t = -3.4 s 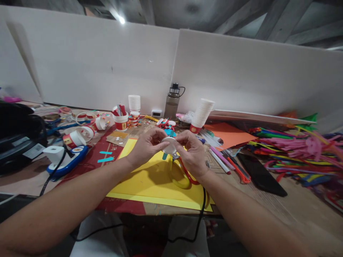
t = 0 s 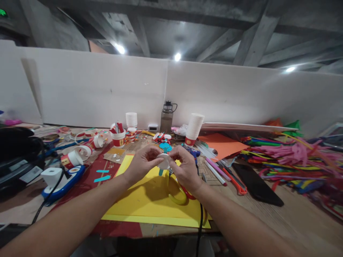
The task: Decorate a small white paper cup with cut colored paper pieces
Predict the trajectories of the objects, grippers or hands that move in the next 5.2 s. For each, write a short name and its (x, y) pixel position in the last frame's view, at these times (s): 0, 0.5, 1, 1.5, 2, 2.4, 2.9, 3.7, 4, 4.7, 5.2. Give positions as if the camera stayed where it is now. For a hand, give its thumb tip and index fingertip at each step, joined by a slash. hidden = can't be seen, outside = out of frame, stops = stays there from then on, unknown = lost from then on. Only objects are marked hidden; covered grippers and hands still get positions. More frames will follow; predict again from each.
left hand: (164, 159)/(161, 156) (165, 159)/(162, 156) (165, 158)/(162, 156) (165, 159)/(162, 156) (165, 158)/(161, 156) (165, 158)/(161, 156) (165, 158)/(161, 156) (164, 158)/(161, 156) (165, 158)/(160, 156) (164, 158)/(160, 155) (164, 158)/(155, 146)

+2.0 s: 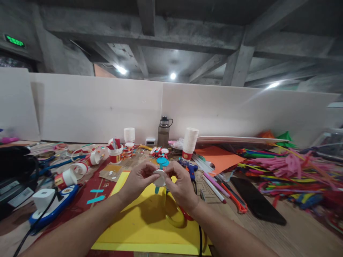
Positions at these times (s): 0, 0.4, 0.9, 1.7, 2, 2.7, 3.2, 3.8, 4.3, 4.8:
small white paper cup with teal strips: (159, 178) (160, 178) (159, 178) (160, 178) (160, 178) (159, 177) (159, 177) (157, 174) (153, 169) (152, 169)
left hand: (160, 174)/(157, 172) (161, 174)/(157, 172) (160, 174)/(156, 172) (160, 174)/(156, 172) (161, 174)/(156, 173) (160, 175)/(155, 171) (159, 174)/(151, 161) (158, 171)/(153, 157) (154, 167)/(149, 158) (154, 168)/(149, 160)
right hand: (164, 174)/(166, 177) (165, 174)/(165, 177) (164, 174)/(167, 178) (164, 174)/(167, 178) (164, 174)/(166, 177) (164, 175)/(165, 177) (163, 174)/(165, 177) (161, 172)/(162, 166) (163, 169)/(159, 169) (167, 163)/(164, 174)

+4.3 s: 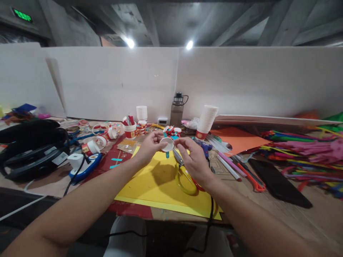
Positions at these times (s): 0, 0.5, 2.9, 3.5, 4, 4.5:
small white paper cup with teal strips: (167, 144) (166, 144) (157, 136) stops
blue hot glue gun: (204, 146) hidden (189, 134) stops
left hand: (168, 143)/(163, 135) (168, 143)/(163, 136) (160, 134)/(154, 133) stops
right hand: (178, 144)/(173, 144) (183, 139)/(179, 149) (184, 145)/(183, 139) (184, 145)/(183, 136) (184, 144)/(183, 136) (185, 143)/(186, 142)

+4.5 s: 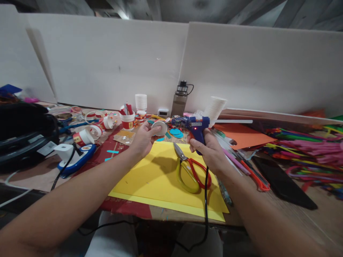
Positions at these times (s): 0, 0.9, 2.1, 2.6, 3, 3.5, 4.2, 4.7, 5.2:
small white paper cup with teal strips: (159, 128) (160, 130) (167, 141) (167, 140) (166, 140) (166, 140) (170, 145) (170, 147) (169, 149)
blue hot glue gun: (198, 126) (207, 135) (207, 144) stops
left hand: (163, 126)/(157, 123) (163, 127)/(159, 125) (173, 136)/(170, 136) (173, 137)/(170, 135) (173, 136)/(169, 134) (173, 136)/(169, 135) (176, 142)/(173, 140) (178, 147)/(175, 142) (179, 149)/(176, 144)
right hand: (191, 138)/(192, 136) (201, 139)/(200, 143) (183, 149)/(173, 137) (183, 149)/(172, 138) (184, 148)/(172, 138) (183, 147)/(171, 138) (179, 144)/(177, 144) (178, 148)/(177, 145) (177, 150)/(176, 147)

